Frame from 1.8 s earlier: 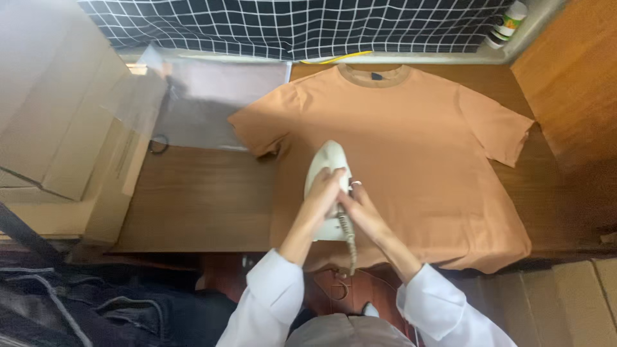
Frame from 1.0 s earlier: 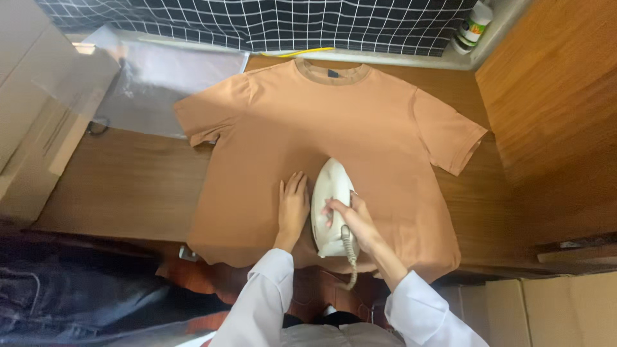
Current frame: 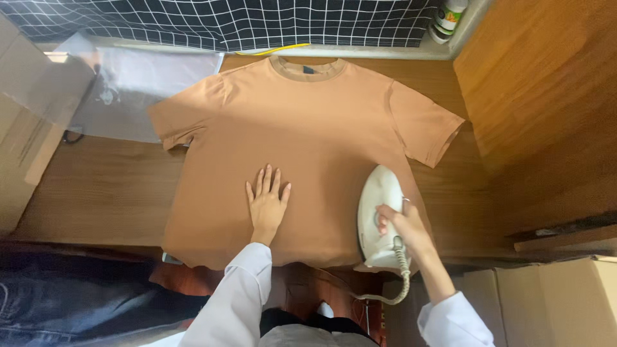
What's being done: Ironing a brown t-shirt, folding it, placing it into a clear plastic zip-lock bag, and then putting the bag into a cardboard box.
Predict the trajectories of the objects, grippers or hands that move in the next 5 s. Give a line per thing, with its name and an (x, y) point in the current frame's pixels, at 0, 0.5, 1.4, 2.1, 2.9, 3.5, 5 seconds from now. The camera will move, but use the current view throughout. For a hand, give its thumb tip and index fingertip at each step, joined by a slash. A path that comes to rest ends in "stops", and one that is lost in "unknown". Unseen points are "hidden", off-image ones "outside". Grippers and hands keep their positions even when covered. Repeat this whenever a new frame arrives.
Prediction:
white electric iron: (382, 218) (426, 227) (370, 224) (443, 240) (305, 175) (360, 158) (367, 123)
left hand: (289, 185)/(279, 172) (289, 186)/(279, 172) (286, 187)/(279, 172) (287, 188)/(280, 173) (281, 155)/(277, 145) (274, 152)/(269, 138) (265, 120)/(264, 109)
right hand: (380, 208)/(383, 208) (404, 209)/(420, 210) (365, 215)/(367, 210) (430, 221)/(436, 229) (294, 164)/(301, 161) (363, 137)/(368, 145) (374, 93)/(396, 98)

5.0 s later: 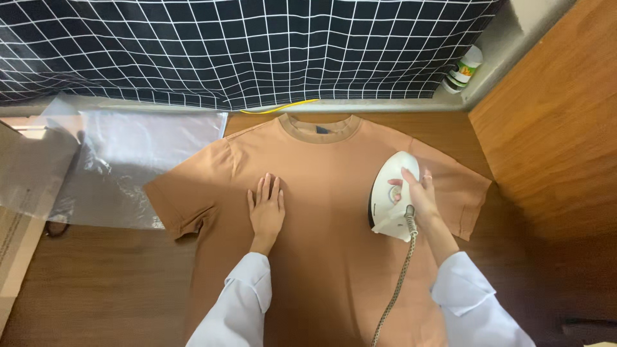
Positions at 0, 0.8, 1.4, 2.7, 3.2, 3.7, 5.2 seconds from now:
white electric iron: (395, 197) (359, 169) (373, 166) (341, 191) (378, 171) (375, 180) (337, 223)
left hand: (280, 193)/(277, 180) (333, 170)/(331, 155) (333, 169)/(331, 154) (286, 176)/(286, 162) (286, 176)/(286, 163) (282, 177)/(287, 167) (282, 216)/(275, 201)
right hand: (404, 168)/(423, 168) (361, 143)/(367, 131) (379, 139)/(389, 129) (337, 171)/(337, 157) (370, 145)/(377, 132) (368, 153)/(384, 142) (334, 202)/(338, 186)

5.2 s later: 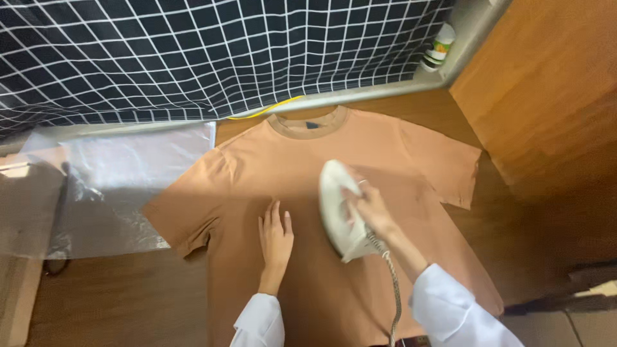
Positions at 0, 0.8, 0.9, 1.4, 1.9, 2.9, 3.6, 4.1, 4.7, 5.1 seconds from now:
white electric iron: (345, 211) (416, 227) (414, 227) (358, 302) (425, 286) (400, 333) (491, 328) (534, 320) outside outside
left hand: (287, 215)/(278, 201) (288, 225)/(282, 213) (286, 225)/(282, 214) (299, 276)/(288, 260) (299, 282)/(290, 265) (302, 305)/(289, 288) (302, 308)/(290, 290) (300, 307)/(289, 289) (471, 328)/(437, 310) (466, 335)/(443, 326)
right hand: (339, 191)/(340, 175) (420, 201)/(424, 187) (420, 199)/(427, 185) (347, 282)/(342, 254) (415, 264)/(417, 242) (391, 313)/(383, 282) (480, 312)/(477, 278) (532, 297)/(533, 267) (467, 331)/(440, 329) (459, 299)/(444, 297)

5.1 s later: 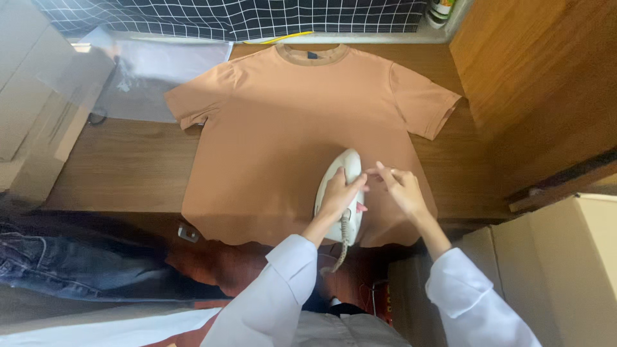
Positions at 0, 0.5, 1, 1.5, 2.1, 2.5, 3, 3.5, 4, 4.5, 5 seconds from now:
white electric iron: (341, 197) (302, 188) (221, 191) (225, 197) (319, 171) (258, 158) (214, 162) (289, 134) (299, 123) (243, 116) (259, 101)
left hand: (365, 175)/(355, 177) (311, 166)/(295, 165) (215, 168)/(210, 175) (228, 167)/(221, 172) (332, 147)/(324, 153) (256, 135)/(247, 139) (205, 136)/(202, 148) (299, 111)/(291, 117) (308, 103)/(301, 109) (242, 94)/(234, 101) (271, 74)/(260, 87)
right hand: (374, 163)/(368, 170) (381, 187)/(388, 170) (380, 187)/(386, 170) (379, 190)/(385, 172) (361, 167)/(361, 151) (358, 166)/(360, 151) (357, 166)/(359, 151) (338, 133)/(336, 121) (337, 117)/(345, 107) (336, 123)/(339, 109) (332, 122)/(336, 109)

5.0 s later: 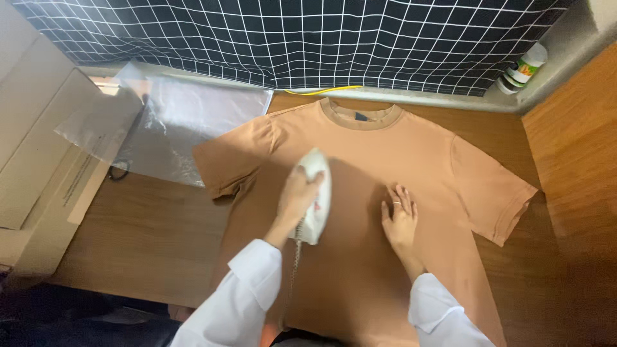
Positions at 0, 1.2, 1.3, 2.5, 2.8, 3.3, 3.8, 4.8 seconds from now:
white electric iron: (310, 197) (295, 154) (293, 155) (316, 146) (313, 138) (294, 146) (261, 166) (220, 152)
left hand: (331, 174)/(311, 174) (295, 128)/(288, 136) (299, 127)/(289, 136) (322, 122)/(315, 130) (319, 113)/(311, 120) (297, 120)/(291, 129) (265, 137)/(253, 144) (226, 131)/(222, 138)
right hand: (384, 205)/(390, 190) (372, 179)/(376, 164) (371, 181)/(375, 165) (363, 176)/(372, 157) (362, 175)/(371, 156) (363, 175)/(373, 156) (365, 174)/(376, 156) (267, 165)/(270, 150)

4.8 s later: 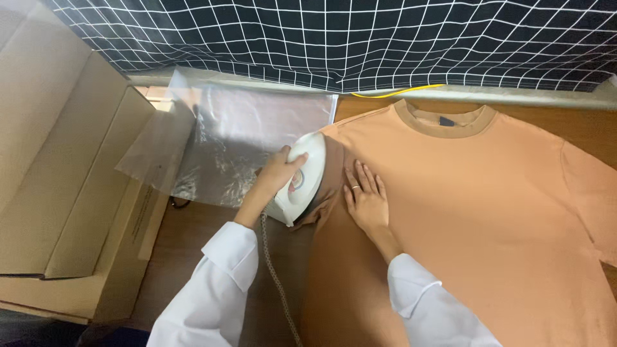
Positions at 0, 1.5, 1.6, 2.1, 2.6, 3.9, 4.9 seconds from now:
white electric iron: (298, 179) (300, 181) (294, 181) (242, 202) (374, 254) outside outside
left hand: (306, 156)/(296, 161) (309, 156)/(300, 156) (300, 154)/(291, 156) (267, 172)/(258, 179) (399, 222)/(391, 222) (425, 318)/(420, 316) (533, 216)/(533, 222)
right hand: (346, 189)/(346, 171) (344, 191)/(345, 172) (345, 191)/(344, 172) (362, 184)/(359, 184) (391, 222)/(378, 218) outside outside

